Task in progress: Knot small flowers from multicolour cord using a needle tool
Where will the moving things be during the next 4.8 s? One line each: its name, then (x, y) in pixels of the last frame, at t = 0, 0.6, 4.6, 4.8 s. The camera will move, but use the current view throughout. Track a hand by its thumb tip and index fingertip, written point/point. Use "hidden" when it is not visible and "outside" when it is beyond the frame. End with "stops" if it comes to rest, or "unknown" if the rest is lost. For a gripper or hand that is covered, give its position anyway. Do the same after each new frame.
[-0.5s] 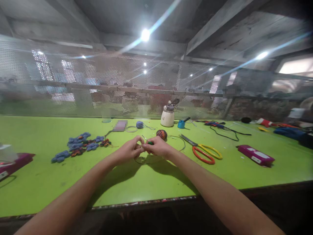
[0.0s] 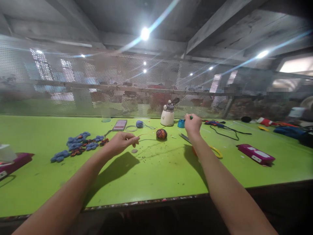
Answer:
multicolour cord ball: (161, 135) hidden (148, 118) (140, 112)
green-handled needle tool: (191, 117) (154, 137) hidden (147, 125)
multicolour cord strand: (147, 140) (140, 138) hidden (140, 148)
left hand: (140, 139)/(136, 147) (134, 135)/(128, 143) unknown
right hand: (183, 113)/(185, 112) (145, 139)/(145, 147) (150, 116)/(151, 115) (138, 124)/(137, 131)

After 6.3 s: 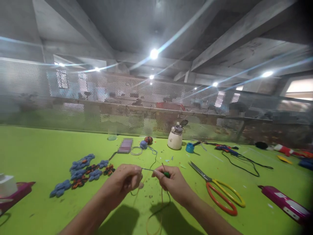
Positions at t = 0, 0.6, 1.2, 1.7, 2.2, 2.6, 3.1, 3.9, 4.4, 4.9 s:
green-handled needle tool: (166, 174) (164, 188) (169, 190) (171, 184) (167, 186) (170, 184) (167, 184) (166, 178) (155, 181) (172, 173)
multicolour cord strand: (147, 170) (145, 173) (149, 185) (155, 187) (152, 184) (153, 184) (152, 179) (148, 184) (147, 189) (149, 188)
left hand: (142, 167)/(137, 186) (142, 169)/(148, 175) (150, 183)/(149, 188) (154, 186)/(149, 200) (157, 189)/(158, 194) (157, 193)/(157, 198) (151, 184)/(151, 194) (149, 176)/(143, 155) (151, 193)/(153, 170) (152, 189)/(155, 165)
right hand: (152, 173)/(154, 182) (150, 188)/(151, 197) (153, 190)/(153, 198) (156, 183)/(156, 192) (154, 183)/(158, 195) (155, 182)/(159, 193) (155, 184)/(156, 193) (155, 180)/(154, 182) (160, 183)/(152, 184) (157, 176)/(155, 178)

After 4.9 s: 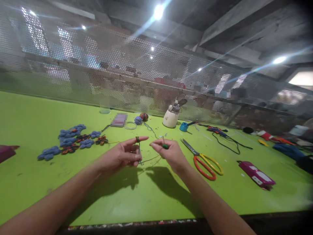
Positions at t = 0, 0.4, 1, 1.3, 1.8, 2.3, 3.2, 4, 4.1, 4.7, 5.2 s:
green-handled needle tool: (165, 146) (163, 147) (155, 157) (155, 152) (152, 159) (148, 167) (146, 162) (153, 158) (159, 159) stops
multicolour cord strand: (141, 157) (146, 149) (141, 152) (138, 155) (145, 159) (145, 164) (141, 156) (143, 157) (142, 157) (143, 160) (144, 164)
left hand: (143, 158)/(148, 138) (146, 162)/(149, 159) (144, 151)/(137, 131) (144, 156)/(142, 133) (148, 167)/(153, 148) (148, 164)/(154, 153) (144, 153)/(148, 142) (145, 153)/(146, 142) (144, 152)/(146, 141) (145, 156)/(148, 145) (146, 158)/(149, 152)
right hand: (150, 147)/(147, 149) (149, 149)/(152, 152) (141, 161)/(147, 165) (147, 156)/(145, 149) (157, 155)/(158, 158) (151, 167)/(148, 172) (145, 158)/(144, 166) (152, 160)/(149, 161) (153, 160)/(150, 160) (158, 161)/(154, 159) (160, 163)/(156, 162)

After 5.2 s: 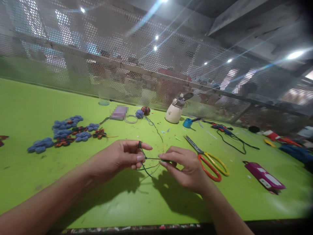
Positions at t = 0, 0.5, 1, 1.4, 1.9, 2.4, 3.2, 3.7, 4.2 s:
green-handled needle tool: (163, 160) (165, 163) (159, 157) (165, 160) (161, 156) (162, 156) (156, 152) (164, 157) (164, 154)
multicolour cord strand: (145, 163) (145, 163) (145, 158) (145, 156) (142, 154) (143, 154) (140, 150) (145, 157) (149, 159)
left hand: (147, 157)/(151, 150) (148, 160)/(151, 153) (148, 156)/(153, 145) (146, 153)/(148, 143) (144, 150)/(146, 141) (145, 148)/(148, 137) (142, 144)/(140, 129) (151, 163)/(146, 129) (153, 166)/(152, 138)
right hand: (163, 163)/(158, 161) (159, 165)/(156, 162) (156, 158)/(150, 155) (158, 159)/(148, 152) (161, 158)/(152, 149) (161, 158)/(153, 149) (156, 156)/(151, 154) (149, 158)/(149, 162) (153, 154)/(156, 159)

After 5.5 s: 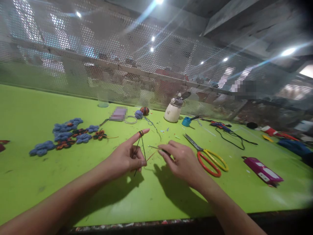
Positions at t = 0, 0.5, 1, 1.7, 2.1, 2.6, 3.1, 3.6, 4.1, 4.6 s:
green-handled needle tool: (163, 151) (153, 162) (151, 174) (161, 167) (155, 163) (154, 158) (153, 157) (153, 158) (153, 158) (162, 164)
multicolour cord strand: (145, 155) (147, 157) (149, 165) (145, 159) (147, 157) (148, 156) stops
left hand: (149, 164)/(146, 131) (151, 163)/(150, 134) (150, 168)/(158, 150) (150, 161)/(150, 136) (150, 161)/(150, 135) (150, 161)/(152, 142) (147, 155)/(151, 143) (149, 153)/(149, 139) (150, 153)/(148, 136) (147, 155)/(148, 139)
right hand: (161, 153)/(157, 151) (165, 160)/(165, 166) (157, 173)/(154, 177) (154, 169)/(150, 177) (155, 165)/(152, 174) (155, 161)/(154, 170) (153, 159)/(152, 169) (152, 159)/(150, 168) (151, 159)/(151, 168) (153, 162)/(146, 162)

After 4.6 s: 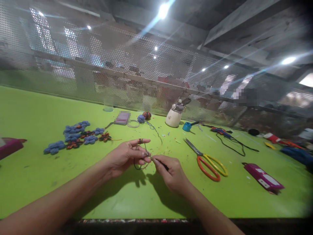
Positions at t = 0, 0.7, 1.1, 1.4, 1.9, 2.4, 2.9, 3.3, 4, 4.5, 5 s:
green-handled needle tool: (162, 164) (156, 169) (153, 167) (163, 162) (167, 161) (166, 163) (164, 167) (165, 164) (154, 155) (157, 160) (160, 164)
multicolour cord strand: (148, 155) (149, 156) (150, 151) (148, 155) (149, 157) (149, 160) (149, 163) (152, 160) (148, 157) (145, 159) (147, 162)
left hand: (149, 156)/(150, 142) (148, 156)/(154, 143) (151, 151)/(150, 142) (150, 153)/(149, 142) (152, 157)/(152, 146) (152, 160)/(154, 152) (153, 160)/(156, 155) (154, 164)/(159, 149) (146, 157)/(154, 148) (149, 156)/(153, 152) (148, 156)/(154, 151)
right hand: (155, 162)/(148, 163) (150, 158)/(149, 166) (151, 156)/(150, 164) (156, 160)/(153, 161) (164, 162)/(159, 160) (165, 163)/(161, 164) (157, 167)/(153, 169) (157, 162)/(154, 166) (160, 162)/(152, 155) (160, 165)/(149, 158) (158, 166)/(148, 160)

